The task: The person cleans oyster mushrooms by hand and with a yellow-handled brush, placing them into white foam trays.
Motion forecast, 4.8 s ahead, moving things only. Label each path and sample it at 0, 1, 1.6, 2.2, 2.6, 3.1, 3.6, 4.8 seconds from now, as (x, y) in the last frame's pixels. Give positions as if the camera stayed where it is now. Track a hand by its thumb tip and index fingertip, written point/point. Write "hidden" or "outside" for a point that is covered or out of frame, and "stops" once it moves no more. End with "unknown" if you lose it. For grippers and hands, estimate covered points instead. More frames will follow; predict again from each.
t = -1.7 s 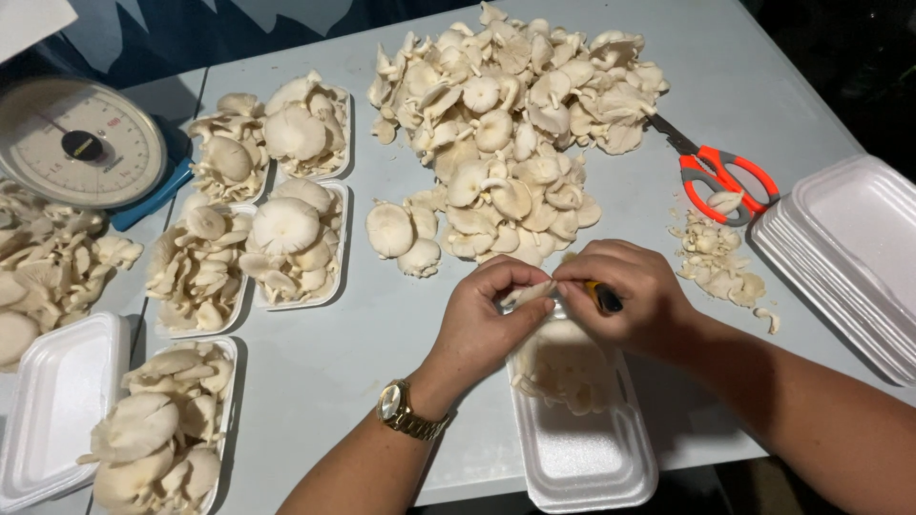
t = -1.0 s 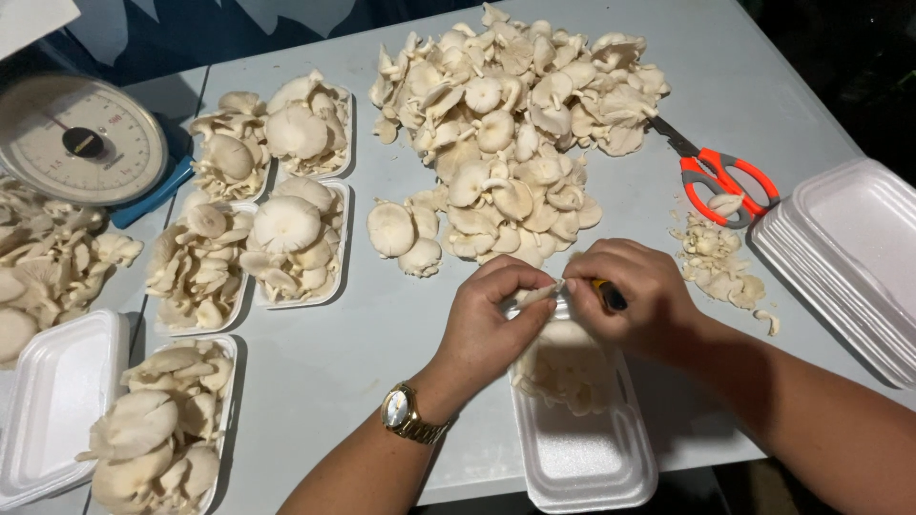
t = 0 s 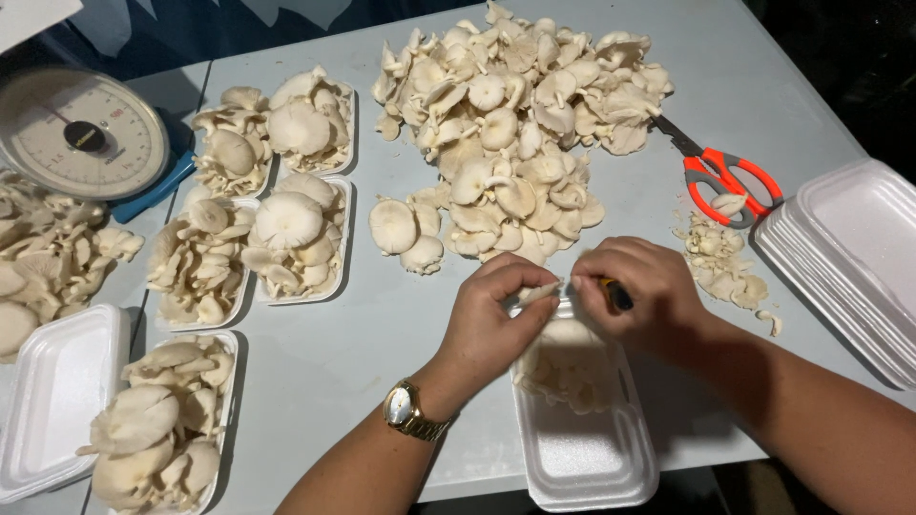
yellow-handled brush: (610, 289) (589, 300) (623, 265) (656, 253) (630, 256) (645, 248) (672, 226) (621, 252)
small oyster mushroom: (534, 295) (537, 301) (528, 278) (491, 251) (480, 239) (507, 259) hidden hidden
left hand: (553, 300)/(555, 282) (556, 299)/(560, 287) (547, 292)/(541, 258) (499, 272)/(493, 227) (470, 243)/(472, 247) (493, 262)/(516, 243) (605, 376)/(604, 349) (463, 245)/(464, 241)
right hand: (578, 276)/(576, 277) (569, 284)/(568, 289) (610, 254)/(602, 249) (634, 267)/(637, 225) (653, 257)/(631, 251) (669, 253)/(651, 237) (677, 225)/(665, 221) (613, 280)/(600, 265)

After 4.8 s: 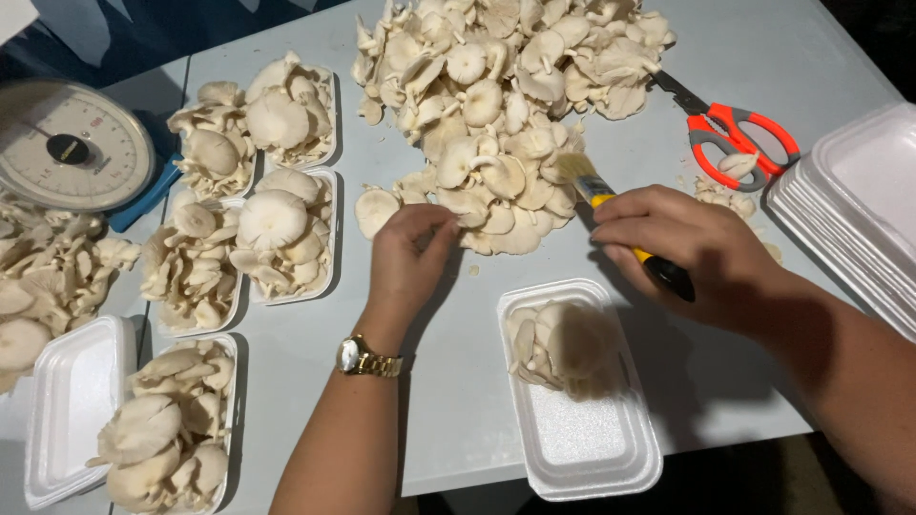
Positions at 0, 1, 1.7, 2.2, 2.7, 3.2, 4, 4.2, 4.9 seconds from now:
yellow-handled brush: (618, 222) (647, 210) (621, 236) (632, 226) (658, 190) (650, 199) (644, 198) (644, 198) (643, 213)
flat-capped oyster mushroom: hidden (498, 237) (496, 234) (495, 227) (502, 233) (512, 294) (534, 425) (534, 425) (526, 444)
left hand: (454, 224)/(456, 219) (481, 240)/(489, 221) (495, 265)/(495, 221) (471, 236)/(498, 216) (484, 243)/(505, 232) (548, 324)/(557, 338) (506, 350)/(525, 360) (499, 396)/(540, 409) (534, 442)/(543, 426)
right hand: (611, 253)/(596, 238) (661, 208)/(652, 200) (632, 237)/(619, 226) (647, 231)/(636, 219) (664, 191)/(660, 177) (651, 204)/(647, 193) (651, 203)/(647, 187) (647, 201)/(648, 191) (637, 208)/(638, 203)

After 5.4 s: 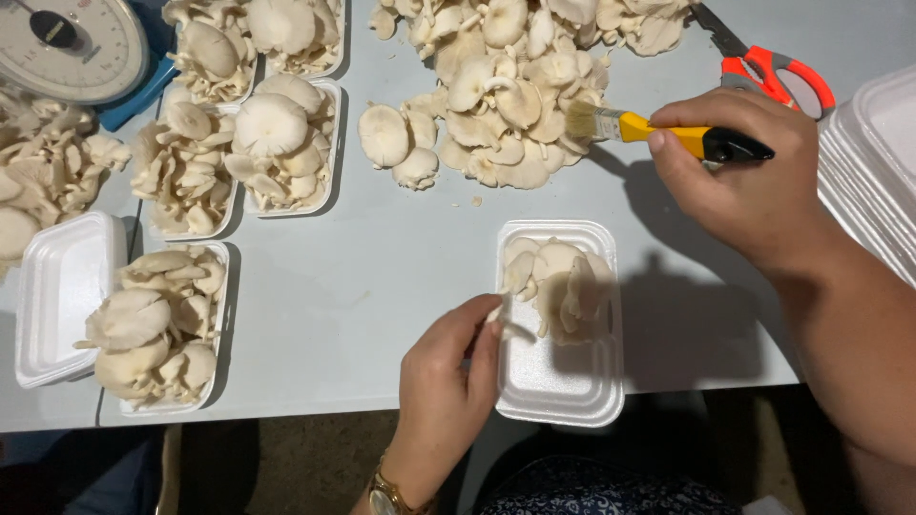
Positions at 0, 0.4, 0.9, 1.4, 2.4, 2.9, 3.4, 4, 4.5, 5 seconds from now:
yellow-handled brush: (661, 133) (658, 133) (657, 134) (655, 135) (671, 126) (683, 121) (660, 133) (659, 148) (704, 113) (701, 123)
flat-capped oyster mushroom: (507, 320) (517, 319) (520, 332) (514, 319) (537, 327) stops
round-capped oyster mushroom: (415, 167) (415, 167) (415, 167) (415, 167) (427, 167) (462, 122) (514, 147) (514, 142) (515, 163) (529, 263)
left hand: (491, 328)/(496, 301) (513, 343)/(509, 327) (519, 358)/(510, 350) (520, 337)/(508, 342) (386, 197)/(418, 200) (448, 133)/(444, 121) (489, 150)/(497, 125) (488, 148)/(490, 133) (493, 169)/(506, 151) (540, 265)/(547, 262)
right hand: (656, 126)/(659, 124) (655, 129)/(657, 126) (654, 131)/(655, 127) (652, 133)/(651, 126) (669, 145)/(666, 127) (704, 139)/(695, 113) (687, 132)/(671, 118) (675, 146)/(667, 132) (723, 108)/(716, 98) (709, 122)/(710, 107)

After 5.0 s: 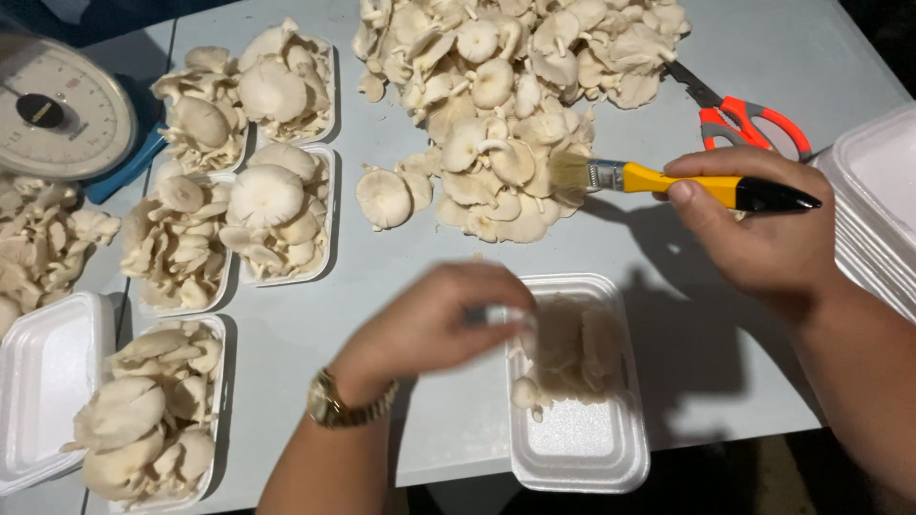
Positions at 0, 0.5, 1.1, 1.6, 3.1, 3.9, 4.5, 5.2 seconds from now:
yellow-handled brush: (670, 183) (665, 168) (679, 205) (667, 188) (655, 191) (659, 183) (651, 183) (653, 192)
round-capped oyster mushroom: (521, 325) (562, 322) stops
oval-capped oyster mushroom: (384, 197) (384, 197) hidden hidden (429, 209) (452, 182) (506, 202) (491, 217)
oyster mushroom cluster: hidden hidden hidden (419, 145) (461, 231) stops
left hand: (533, 330)/(539, 325) (358, 102)/(358, 84) (381, 99)/(381, 102) (425, 129)/(398, 143) (432, 208)/(425, 196) (447, 204)/(454, 193) (483, 227)/(486, 213) (465, 214)/(453, 222)
right hand: (677, 183)/(677, 169) (675, 177)/(674, 164) (681, 228)/(682, 206) (667, 204)/(668, 191) (653, 201)/(655, 191) (673, 193)/(673, 175) (668, 180)/(656, 166) (672, 189)/(661, 177)

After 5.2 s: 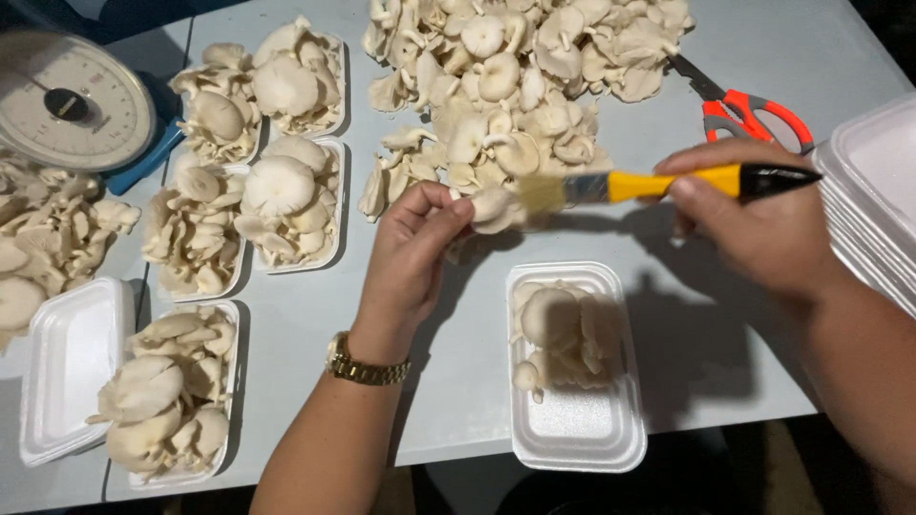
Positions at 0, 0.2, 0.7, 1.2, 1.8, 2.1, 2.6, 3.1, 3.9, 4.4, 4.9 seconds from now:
yellow-handled brush: (655, 186) (676, 170) (667, 188) (662, 187) (661, 191) (652, 209) (652, 191) (647, 200) (671, 164) (662, 176) (658, 171)
oval-capped oyster mushroom: (492, 210) (515, 261) (543, 324) (569, 383) (569, 383) (569, 383) (569, 383) (569, 383) hidden hidden hidden
small oyster mushroom: hidden hidden hidden hidden (450, 198) (499, 211) (505, 206) (503, 217) hidden hidden (588, 389)
left hand: (467, 207)/(454, 215) (510, 266)/(508, 232) (565, 419)/(550, 421) (406, 207)/(436, 168) (435, 183)/(441, 176) (497, 221)/(501, 196) (493, 219)/(494, 175) (522, 252)/(541, 223) (563, 369)/(550, 379) (578, 415)/(564, 419) (463, 187)/(476, 188)
right hand: (674, 182)/(664, 171) (688, 162)/(683, 152) (673, 188)/(667, 176) (668, 191)/(660, 179) (669, 198)/(660, 183) (685, 218)/(670, 200) (658, 190)/(650, 180) (670, 201)/(656, 185) (683, 154)/(673, 146) (669, 169)/(666, 160) (666, 174)/(660, 162)

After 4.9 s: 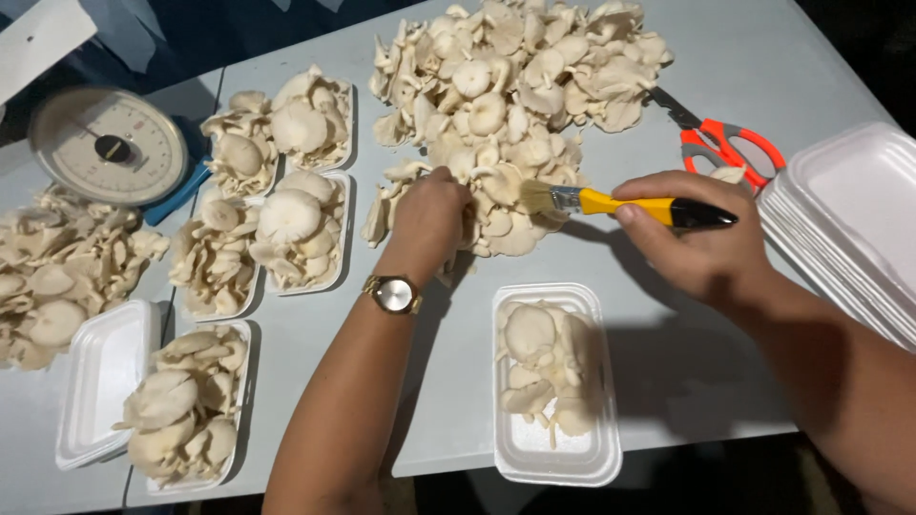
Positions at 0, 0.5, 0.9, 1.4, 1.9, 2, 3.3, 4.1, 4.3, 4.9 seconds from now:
yellow-handled brush: (620, 206) (605, 206) (617, 189) (602, 204) (604, 202) (605, 201) (623, 242) (619, 241) (619, 238) (618, 191)
small oyster mushroom: hidden (494, 234) (476, 222) (478, 227) hidden hidden hidden hidden hidden (571, 399)
small oyster mushroom: hidden hidden hidden hidden hidden hidden hidden hidden (423, 63) (481, 193)
left hand: (453, 219)/(466, 220) (484, 237)/(482, 227) (458, 223)/(463, 213) (454, 226)/(451, 231) (556, 435)/(541, 424) (564, 446)/(544, 424) (401, 61)/(419, 56) (409, 83)/(431, 85) (412, 64)/(421, 65) (488, 199)/(487, 175)
right hand: (626, 209)/(622, 197) (629, 207)/(610, 193) (629, 181)/(620, 176) (616, 205)/(605, 191) (611, 200)/(605, 187) (611, 199)/(605, 187) (624, 262)/(624, 252) (619, 266)/(623, 249) (625, 258)/(628, 260) (637, 186)/(622, 180)

